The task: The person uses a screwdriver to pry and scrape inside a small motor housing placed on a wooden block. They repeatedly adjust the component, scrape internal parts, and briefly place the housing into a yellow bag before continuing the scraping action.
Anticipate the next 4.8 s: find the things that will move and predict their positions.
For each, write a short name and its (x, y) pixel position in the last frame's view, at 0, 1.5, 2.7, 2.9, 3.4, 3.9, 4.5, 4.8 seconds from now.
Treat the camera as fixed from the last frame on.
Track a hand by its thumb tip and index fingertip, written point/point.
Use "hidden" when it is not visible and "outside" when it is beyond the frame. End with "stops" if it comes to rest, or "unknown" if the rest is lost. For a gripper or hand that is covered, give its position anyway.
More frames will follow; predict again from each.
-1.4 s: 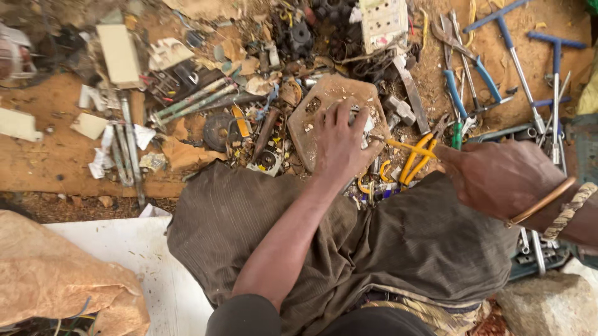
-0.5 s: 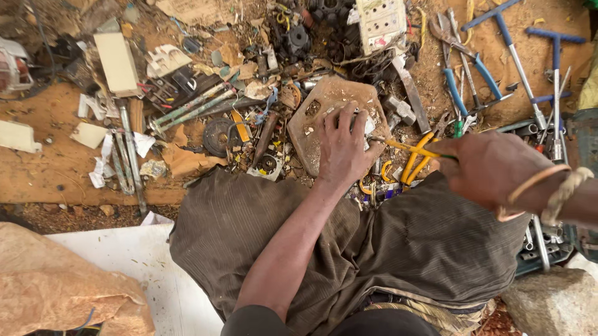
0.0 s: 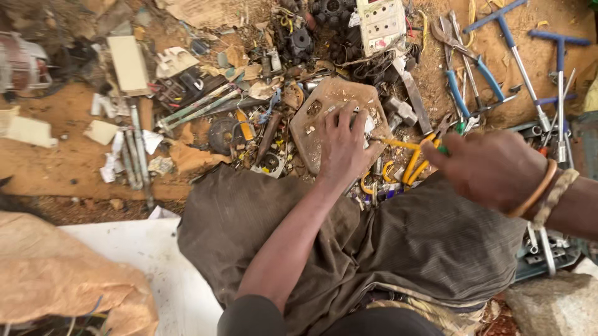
screwdriver with green handle and yellow shaft: (425, 147) (426, 160) (423, 131) (420, 132) (410, 133) (422, 129) (417, 133) (418, 135)
silver motor housing cap: (360, 123) (360, 127) (344, 116) (344, 117) (342, 114) stops
left hand: (381, 148)/(364, 112) (379, 146)/(363, 117) (394, 137)/(393, 124) (389, 138)/(391, 126) (373, 132)/(385, 125) stops
right hand: (453, 167)/(426, 144) (444, 173)/(437, 169) (437, 136)/(439, 121) (428, 149)/(442, 133) (431, 145)/(435, 129) (436, 144)/(467, 134) (432, 133)/(431, 125) (439, 137)/(438, 129)

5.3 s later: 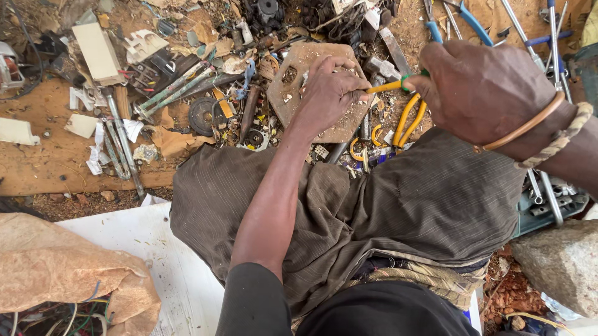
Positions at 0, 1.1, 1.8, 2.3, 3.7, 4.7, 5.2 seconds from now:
screwdriver with green handle and yellow shaft: (402, 84) (408, 84) (413, 82) (412, 78) (415, 89) (406, 85) (406, 85)
left hand: (360, 99)/(368, 88) (372, 99)/(375, 87) (375, 99)/(377, 85) (366, 97)/(376, 85) (375, 96)/(383, 86) stops
right hand: (416, 85)/(441, 71) (421, 82)/(448, 86) (429, 95)/(426, 70) (437, 85)/(427, 69) (424, 79)/(448, 92) (420, 88)/(430, 82) (434, 96)/(427, 79)

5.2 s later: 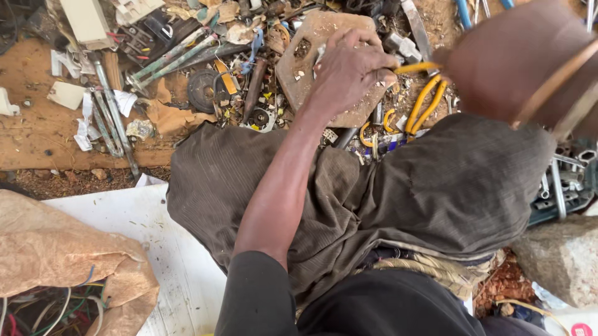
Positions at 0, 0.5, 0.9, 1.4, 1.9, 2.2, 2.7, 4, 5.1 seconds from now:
screwdriver with green handle and yellow shaft: (430, 65) (415, 73) (415, 73) (441, 68) (432, 71) (421, 87) (449, 85) (443, 79) (443, 75)
left hand: (390, 79)/(397, 65) (387, 83)/(394, 71) (388, 82)/(393, 70) (388, 86)/(387, 73) (369, 89)/(379, 69) (367, 94)/(369, 75) (366, 89)/(369, 74) (368, 89)/(376, 74) (372, 86)/(378, 73)
right hand: (461, 80)/(454, 60) (450, 85)/(467, 61) (447, 86)/(448, 54) (461, 86)/(485, 69) (472, 94)/(491, 75) (461, 103)/(442, 92) (462, 98)/(485, 86) (459, 94)/(458, 73) (467, 84)/(467, 62)

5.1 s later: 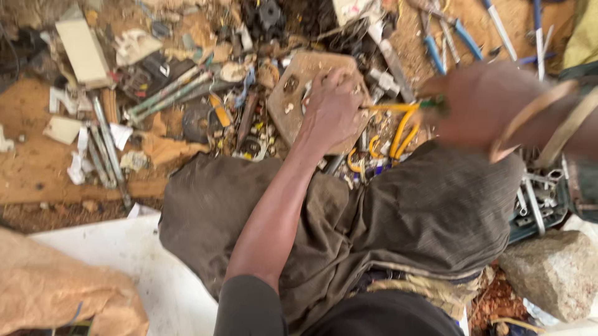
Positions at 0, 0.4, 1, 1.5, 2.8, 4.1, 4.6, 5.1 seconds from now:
screwdriver with green handle and yellow shaft: (417, 106) (413, 102) (414, 108) (410, 110) (414, 108) (415, 98) (383, 95) (374, 102)
silver motor housing cap: (323, 93) (322, 93) (321, 94) (320, 93) (317, 94) (308, 90) (317, 94) (322, 92)
left hand: (355, 116)/(360, 104) (357, 113)/(360, 105) (357, 114)/(357, 108) (351, 114)/(353, 110) (350, 118)/(352, 102) (337, 103)/(340, 94) (349, 105)/(350, 91) (352, 111)/(343, 87)
right hand: (438, 114)/(437, 95) (441, 118)/(437, 106) (448, 112)/(459, 111) (436, 136)/(430, 110) (438, 112)/(427, 107) (374, 96)/(382, 78) (355, 99)/(361, 81) (348, 98)/(356, 88)

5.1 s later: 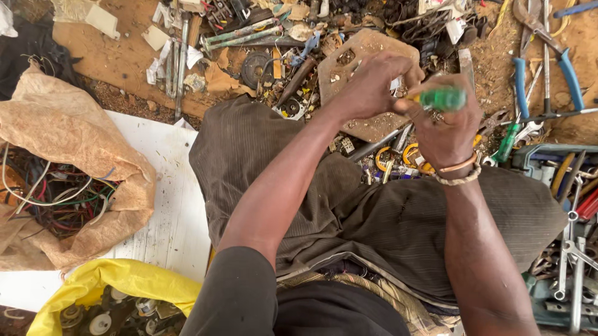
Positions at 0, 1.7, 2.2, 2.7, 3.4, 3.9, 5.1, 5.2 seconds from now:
screwdriver with green handle and yellow shaft: (428, 97) (506, 89) (491, 113) (532, 98) (525, 101) (525, 101) (536, 92) (518, 101)
silver motor housing cap: (388, 84) (379, 83) (379, 83) (379, 83) (375, 67) (334, 63) (326, 73) (326, 77)
left hand: (411, 114)/(412, 87) (81, 316)/(68, 326) (281, 250)/(272, 236) (352, 154)/(341, 126) (389, 101)/(361, 44) (307, 54)/(334, 47) (302, 56)/(336, 52) (303, 59)/(336, 54)
right hand: (408, 92)/(420, 84) (457, 99)/(473, 83) (474, 107)/(473, 105) (499, 87)/(560, 77) (385, 151)/(391, 143) (433, 130)/(440, 123) (531, 133)/(514, 96) (504, 126)/(491, 111)

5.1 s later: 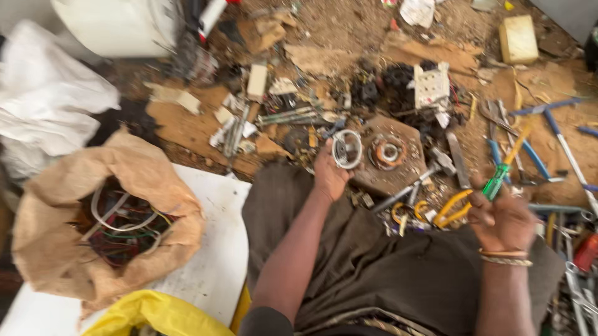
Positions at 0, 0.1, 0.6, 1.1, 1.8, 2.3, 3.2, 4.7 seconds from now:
screwdriver with green handle and yellow shaft: (505, 166) (493, 172) (408, 223) (405, 219) (408, 219) (410, 218) (407, 218) (398, 218)
silver motor housing cap: (347, 148) (346, 151) (345, 154) (350, 154) (364, 160) (359, 159) (357, 161) (351, 165)
left hand: (329, 136)/(353, 136) (329, 139)/(353, 137) (326, 139)/(352, 138) (333, 139)/(358, 141) (354, 147)/(371, 144) (345, 142)/(367, 146) (343, 145)/(367, 148) (335, 150)/(357, 154)
right hand: (508, 193)/(489, 168) (487, 189)/(475, 178) (415, 228)/(418, 227) (403, 226)/(413, 217) (411, 220)/(405, 216) (405, 224)/(410, 209) (408, 231)/(409, 214) (387, 222)/(382, 224)

